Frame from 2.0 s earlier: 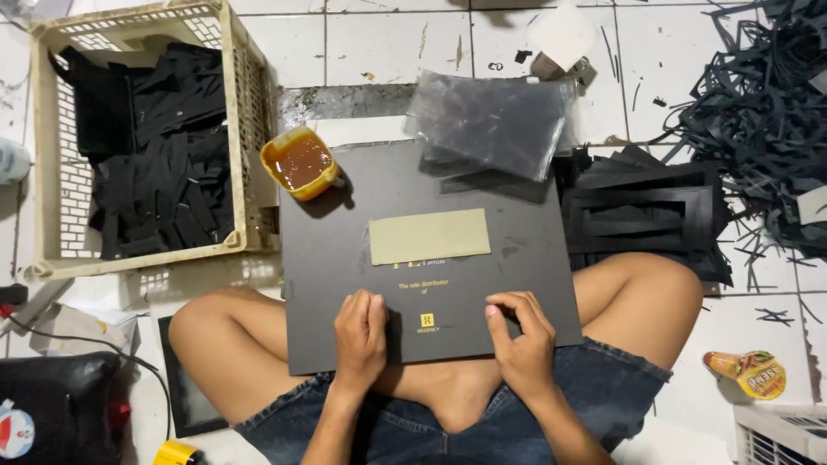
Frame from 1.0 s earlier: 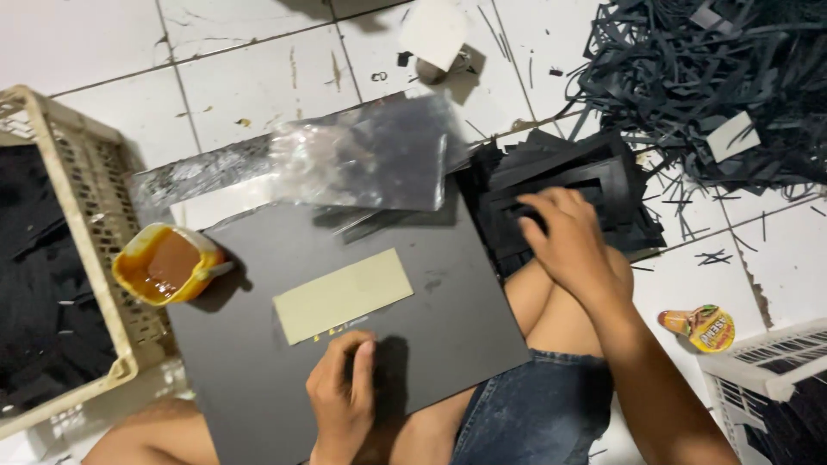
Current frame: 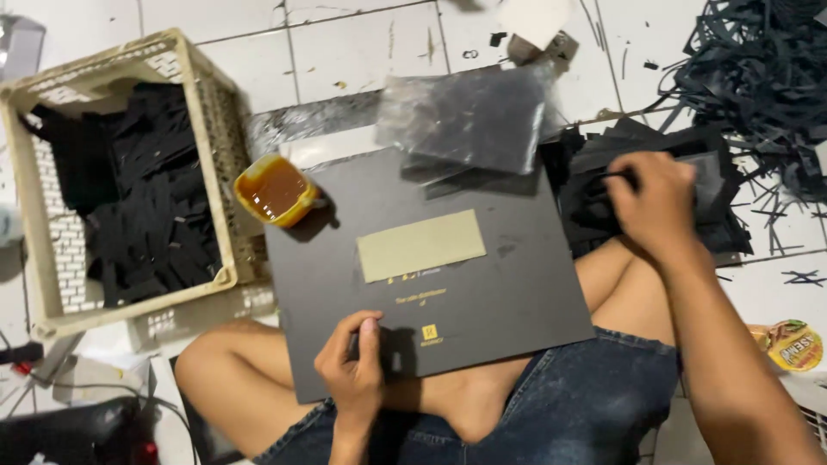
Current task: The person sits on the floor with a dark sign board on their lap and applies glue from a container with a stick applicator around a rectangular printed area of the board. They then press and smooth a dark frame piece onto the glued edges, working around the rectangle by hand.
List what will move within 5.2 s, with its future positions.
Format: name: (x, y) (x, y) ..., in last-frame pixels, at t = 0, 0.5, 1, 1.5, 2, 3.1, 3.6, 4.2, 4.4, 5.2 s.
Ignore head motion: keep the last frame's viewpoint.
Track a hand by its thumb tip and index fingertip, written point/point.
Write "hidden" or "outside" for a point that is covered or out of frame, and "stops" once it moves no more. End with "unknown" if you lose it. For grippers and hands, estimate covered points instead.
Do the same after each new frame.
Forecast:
dark rectangular frame piece: (653, 191) (528, 317) (457, 311) (414, 318) (433, 309) (433, 315) stops
white glue applicator stick: (319, 203) (319, 203) (319, 203) (319, 203) (319, 203) (317, 205) (311, 198) (255, 191) (263, 189) (432, 174)
left hand: (370, 325)/(377, 318) (317, 354)/(326, 344) (406, 325)/(403, 287) (384, 345)/(367, 300) (385, 345)/(364, 296) (298, 266)/(243, 243) (305, 228)/(213, 194) (299, 225)/(218, 198) (297, 223)/(218, 197) (286, 238)/(207, 209)
right hand: (613, 183)/(616, 172) (484, 331)/(479, 316) (494, 323)/(518, 265) (447, 338)/(454, 273) (483, 321)/(483, 263) (317, 222)/(318, 202) (326, 206)/(329, 189) (273, 187)/(265, 179) (277, 179)/(286, 172) (472, 171)/(464, 154)

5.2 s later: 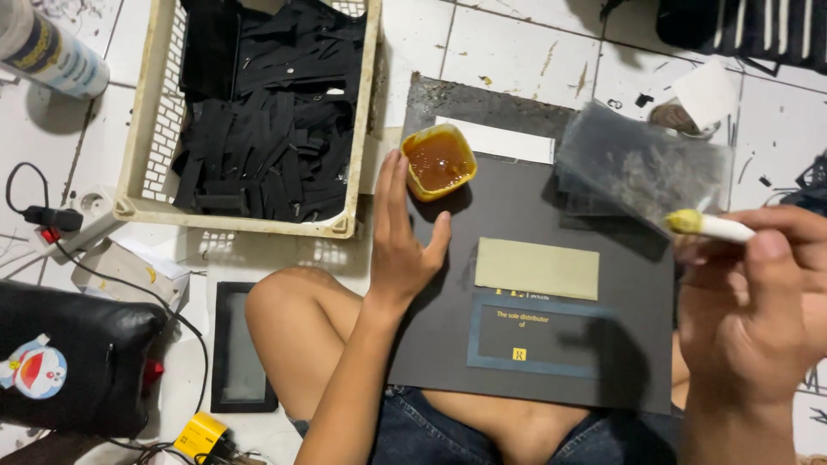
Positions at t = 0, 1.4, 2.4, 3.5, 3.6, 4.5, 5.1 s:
white glue applicator stick: (713, 227) (507, 311) (520, 314) (526, 310) (548, 317) (552, 249) (479, 165)
left hand: (442, 215)/(402, 161) (472, 326)/(476, 299) stops
right hand: (765, 241)/(757, 222) (504, 314)/(502, 307) (522, 319)/(518, 311) (529, 324)/(521, 319) (549, 326)/(541, 319) (551, 260)/(562, 250) (481, 158)/(485, 157)

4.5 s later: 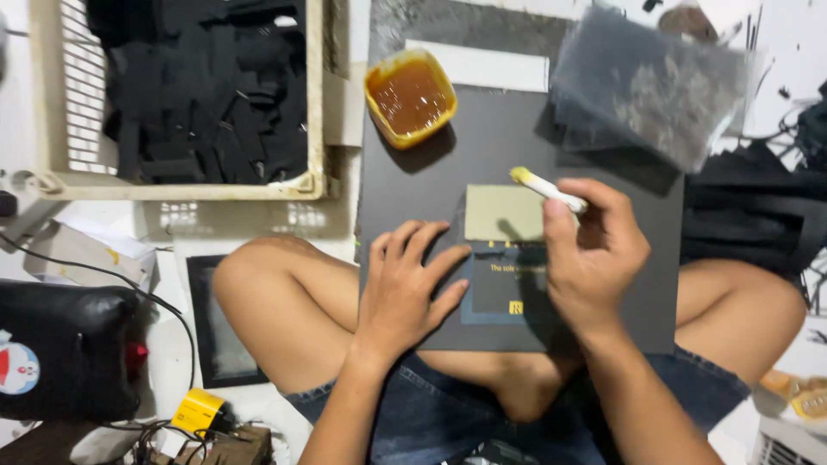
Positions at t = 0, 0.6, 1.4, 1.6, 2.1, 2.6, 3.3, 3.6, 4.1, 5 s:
white glue applicator stick: (548, 190) (458, 89) (607, 272) (563, 270) (565, 269) (576, 271) (547, 267) (584, 274) (588, 277) (532, 269)
right hand: (546, 202)/(559, 189) (457, 79)/(463, 77) (629, 267)/(626, 256) (569, 276)/(570, 265) (565, 266)/(566, 264) (578, 272)/(578, 267) (556, 278)/(551, 274) (581, 277)/(586, 267) (587, 284)/(590, 276) (533, 277)/(532, 266)

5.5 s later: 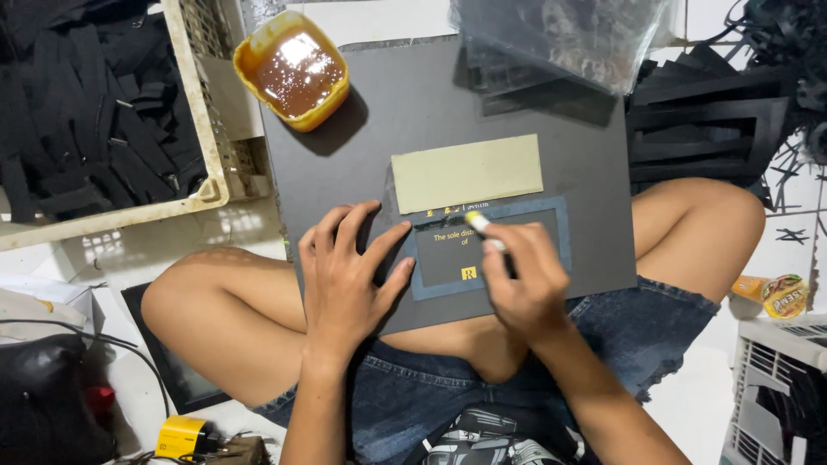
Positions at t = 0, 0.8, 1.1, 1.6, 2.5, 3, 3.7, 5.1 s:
white glue applicator stick: (485, 230) (519, 224) (534, 222) (546, 222) (560, 211) (628, 206) (331, 65) (641, 186)
right hand: (491, 239)/(483, 231) (522, 231)/(517, 218) (536, 228)/(530, 220) (549, 231)/(545, 220) (563, 228)/(558, 219) (629, 219)/(634, 204) (348, 78)/(338, 55) (668, 192)/(665, 178)

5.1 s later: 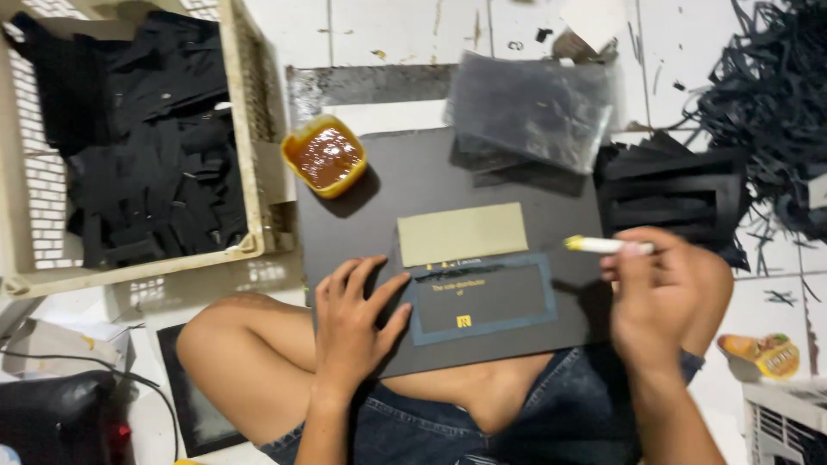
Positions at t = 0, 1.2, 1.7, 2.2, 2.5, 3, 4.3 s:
white glue applicator stick: (607, 245) (556, 270) (551, 263) (525, 270) (556, 264) (571, 266) (565, 267)
right hand: (630, 251)/(627, 239) (555, 271)/(553, 264) (553, 271)/(551, 264) (533, 282)/(523, 276) (561, 275)/(554, 268) (574, 270)/(569, 262) (563, 262)/(562, 259)

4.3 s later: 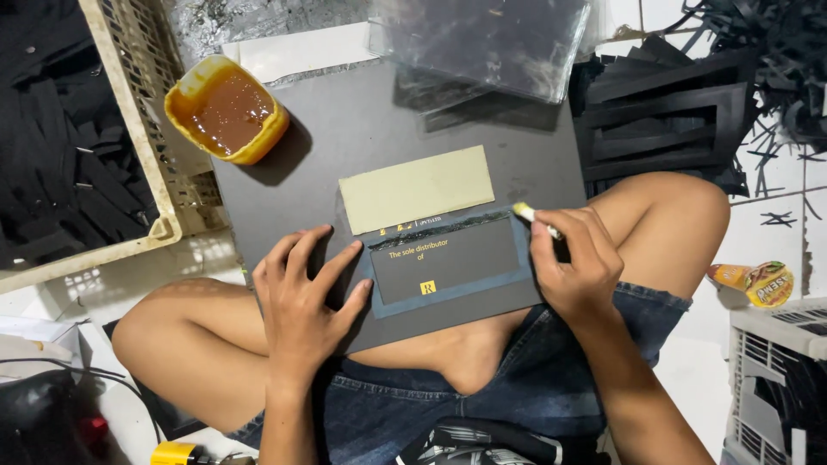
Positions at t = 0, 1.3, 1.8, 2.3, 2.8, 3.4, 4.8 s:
white glue applicator stick: (536, 221) (527, 219) (530, 222) (521, 223) (536, 242) (567, 257) (218, 104)
left hand: (371, 277)/(364, 246) (370, 277)/(365, 245) (470, 203)/(474, 191) (509, 207)/(495, 187) (509, 203)/(494, 184) (512, 203)/(497, 180) (300, 218)/(299, 216)
right hand: (535, 215)/(533, 213) (536, 225)/(525, 221) (540, 228)/(527, 219) (534, 232)/(521, 223) (541, 239)/(529, 235) (572, 252)/(560, 246) (214, 94)/(220, 82)

